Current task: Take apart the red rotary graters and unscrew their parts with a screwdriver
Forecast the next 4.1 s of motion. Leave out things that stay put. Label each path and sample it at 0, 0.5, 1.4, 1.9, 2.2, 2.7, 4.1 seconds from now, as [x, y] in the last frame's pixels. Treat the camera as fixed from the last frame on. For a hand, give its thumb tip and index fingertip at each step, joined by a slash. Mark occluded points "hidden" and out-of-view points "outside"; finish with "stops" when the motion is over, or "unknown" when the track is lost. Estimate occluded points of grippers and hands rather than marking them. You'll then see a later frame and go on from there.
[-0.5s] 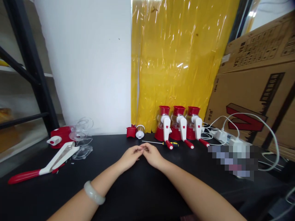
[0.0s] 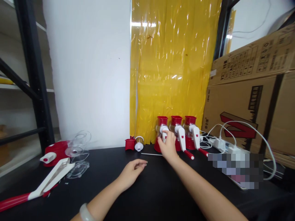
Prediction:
red square food pusher: [162, 120] [162, 120] [162, 117] [146, 119] [142, 125] [143, 127] [141, 114]
white crank handle with red grip: [165, 134] [165, 143] [159, 142] [140, 157] [132, 166] [130, 155] [134, 165]
perforated steel grater drum: hidden hidden hidden [151, 137] [146, 141] [149, 143] hidden
clear plastic grater housing: [161, 129] [161, 129] [162, 128] [149, 136] [145, 141] [147, 143] [152, 143]
red grater base with white knob: [159, 145] [160, 145] [164, 143] [151, 154] [146, 163] [149, 165] [148, 167]
left hand: [147, 165]/[148, 164] [144, 163]/[146, 162] [143, 161]/[145, 161] [137, 151]/[136, 146] [136, 153]/[132, 141] [138, 153]/[135, 142] [143, 129]/[135, 108]
right hand: [160, 137]/[162, 131] [159, 124]/[166, 118] [158, 121]/[164, 116] [141, 124]/[152, 116] [135, 130]/[146, 116] [137, 130]/[148, 126] [138, 130]/[149, 102]

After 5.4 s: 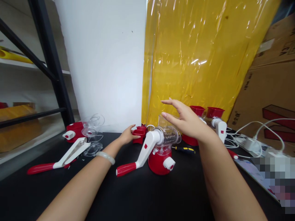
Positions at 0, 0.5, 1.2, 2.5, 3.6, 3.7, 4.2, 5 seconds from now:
red square food pusher: [138, 134] [139, 134] hidden [148, 128] stops
white crank handle with red grip: [144, 153] [144, 153] [141, 148] [140, 151] [138, 148] stops
perforated steel grater drum: [169, 136] [169, 136] [167, 141] [165, 140] stops
red grater base with white knob: [160, 161] [160, 161] [161, 166] [159, 166] [155, 166] stops
left hand: [142, 137]/[136, 125] [142, 138]/[134, 126] [159, 134]/[158, 132] [148, 146]/[148, 135] [148, 136]/[145, 138] [147, 136]/[144, 138] [145, 133]/[143, 136] [144, 133]/[144, 136]
right hand: [162, 115]/[161, 103] [161, 120]/[160, 108] [161, 128]/[162, 114] [188, 129]/[184, 134] [170, 145]/[165, 142] stops

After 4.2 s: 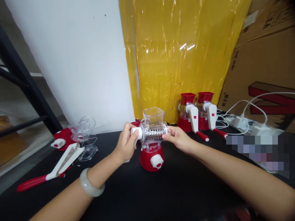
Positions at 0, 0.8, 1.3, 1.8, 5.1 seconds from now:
white crank handle with red grip: [131, 146] [131, 146] [110, 153] [129, 160] [124, 175]
left hand: [136, 130]/[135, 133] [136, 130]/[136, 132] [118, 126]/[118, 134] [136, 133]/[136, 143] [129, 126]/[130, 123]
right hand: [161, 136]/[160, 136] [161, 138]/[158, 136] [156, 133]/[155, 131] [167, 131]/[163, 134] [157, 120]/[149, 106]

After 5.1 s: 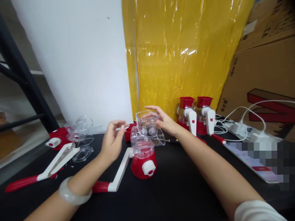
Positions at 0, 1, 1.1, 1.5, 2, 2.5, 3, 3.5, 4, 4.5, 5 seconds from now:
clear plastic grater housing: [146, 133] [150, 128] [150, 128] [150, 128] [149, 127] [147, 128] [146, 129] [146, 122] [105, 115] [102, 125] [99, 131]
red grater base with white knob: [144, 165] [148, 154] stops
left hand: [125, 130]/[127, 126] [144, 155]/[142, 141] [144, 155]/[142, 141] [144, 150]/[142, 142] [144, 150]/[141, 143] [143, 150]/[141, 143] [143, 151]/[141, 143] [138, 147]/[128, 126] [114, 128]/[94, 119] unknown
right hand: [153, 125]/[146, 109] [149, 125]/[152, 114] [149, 125]/[152, 114] [150, 126]/[152, 114] [154, 121]/[149, 115] [156, 119]/[149, 116] [148, 133]/[148, 110] [147, 129]/[153, 101] [131, 138]/[140, 107] [141, 136]/[139, 127] [145, 150]/[138, 136]

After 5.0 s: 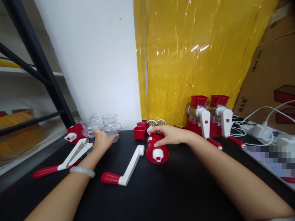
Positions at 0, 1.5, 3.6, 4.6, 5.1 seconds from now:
clear plastic grater housing: [110, 127] hidden [120, 134] stops
right hand: [155, 148]/[147, 133] [150, 143]/[144, 128] unknown

